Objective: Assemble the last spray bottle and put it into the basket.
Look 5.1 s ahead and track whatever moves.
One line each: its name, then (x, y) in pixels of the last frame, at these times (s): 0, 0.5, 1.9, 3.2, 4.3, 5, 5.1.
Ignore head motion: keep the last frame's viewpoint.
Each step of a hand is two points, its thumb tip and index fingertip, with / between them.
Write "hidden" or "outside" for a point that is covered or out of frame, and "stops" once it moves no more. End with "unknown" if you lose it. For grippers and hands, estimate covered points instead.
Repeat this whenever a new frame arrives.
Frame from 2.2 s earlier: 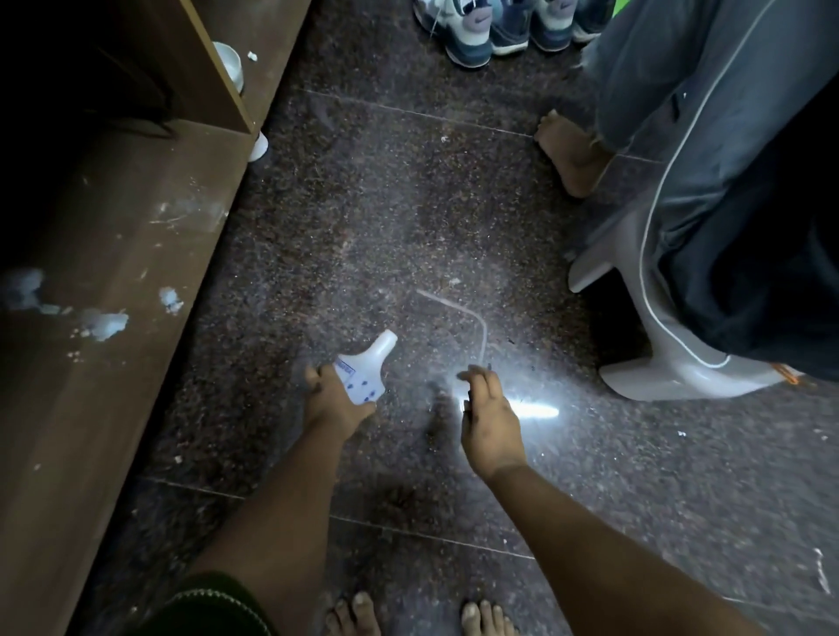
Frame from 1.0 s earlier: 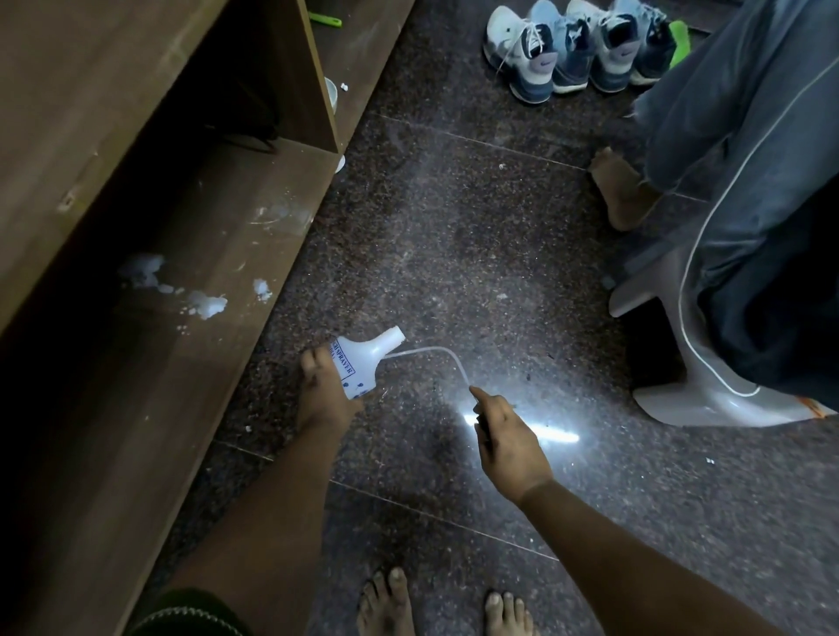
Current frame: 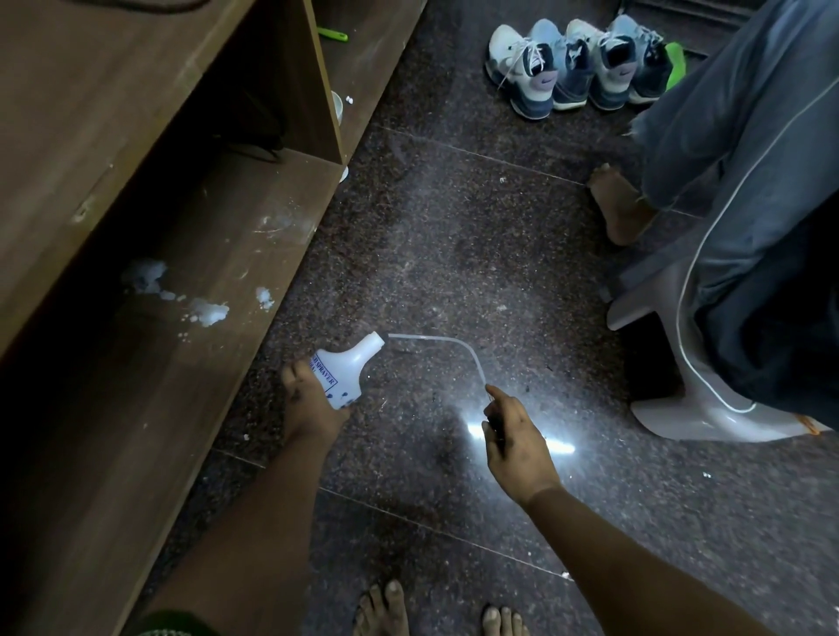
white spray bottle body with blue print: (340, 372) (338, 375) (346, 384) (392, 372) (420, 337) hidden hidden
black spray trigger head with tube: (496, 422) (482, 423) (526, 394) (512, 299) (456, 109) hidden hidden
left hand: (353, 410)/(311, 368) (348, 415)/(307, 369) (327, 441)/(307, 353) (397, 436)/(377, 324) (447, 363)/(425, 348) unknown
right hand: (488, 424)/(487, 384) (477, 432)/(475, 386) (489, 387)/(458, 360) (529, 201)/(462, 255) (427, 151)/(405, 202) unknown

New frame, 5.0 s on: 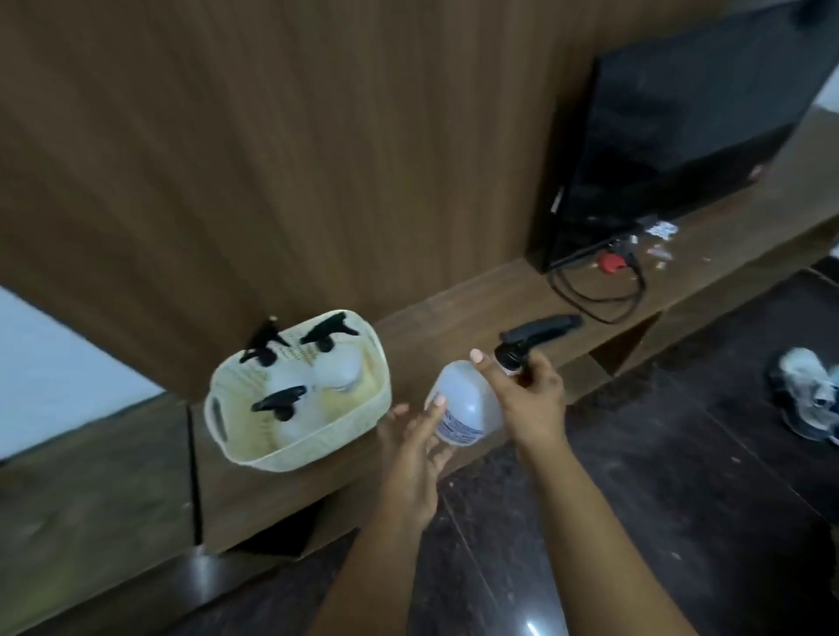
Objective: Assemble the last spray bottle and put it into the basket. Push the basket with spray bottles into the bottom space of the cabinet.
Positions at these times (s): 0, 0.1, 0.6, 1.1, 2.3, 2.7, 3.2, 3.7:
white spray bottle body with blue print: (467, 400) (430, 394) (353, 379) (361, 403) (358, 420) stops
black spray trigger head with tube: (532, 337) (485, 322) (358, 320) (344, 366) (344, 385) stops
cream plastic basket: (299, 393) (299, 393) (299, 393) (299, 393) (299, 393) (299, 393) (331, 401) (343, 413)
white spray bottle with black trigger: (279, 371) (279, 371) (279, 371) (279, 371) (285, 374) (283, 379) (278, 391) (278, 391)
left hand: (444, 400)/(424, 398) (408, 409)/(383, 396) (335, 399)/(322, 378) (323, 375)/(314, 359) (265, 342)/(270, 326) (265, 354)/(260, 334) (224, 419)/(210, 422) (215, 461)/(222, 451)
right hand: (475, 351)/(495, 362) (428, 344)/(442, 348) (336, 356)/(348, 330) (336, 392)/(342, 384) (339, 313)/(329, 310) (335, 322)/(320, 312) (371, 337)/(360, 339) (384, 358)/(378, 357)

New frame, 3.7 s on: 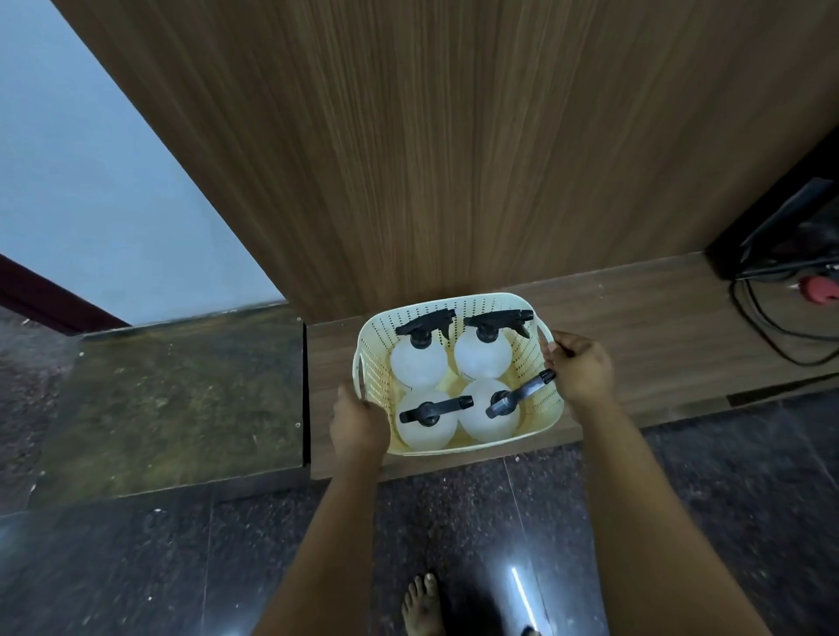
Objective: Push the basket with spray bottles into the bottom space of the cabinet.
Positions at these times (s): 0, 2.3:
cream plastic basket: (456, 375) (464, 447)
left hand: (358, 408)/(361, 397) (456, 471)/(433, 449)
right hand: (551, 346)/(539, 341) (498, 454)/(516, 430)

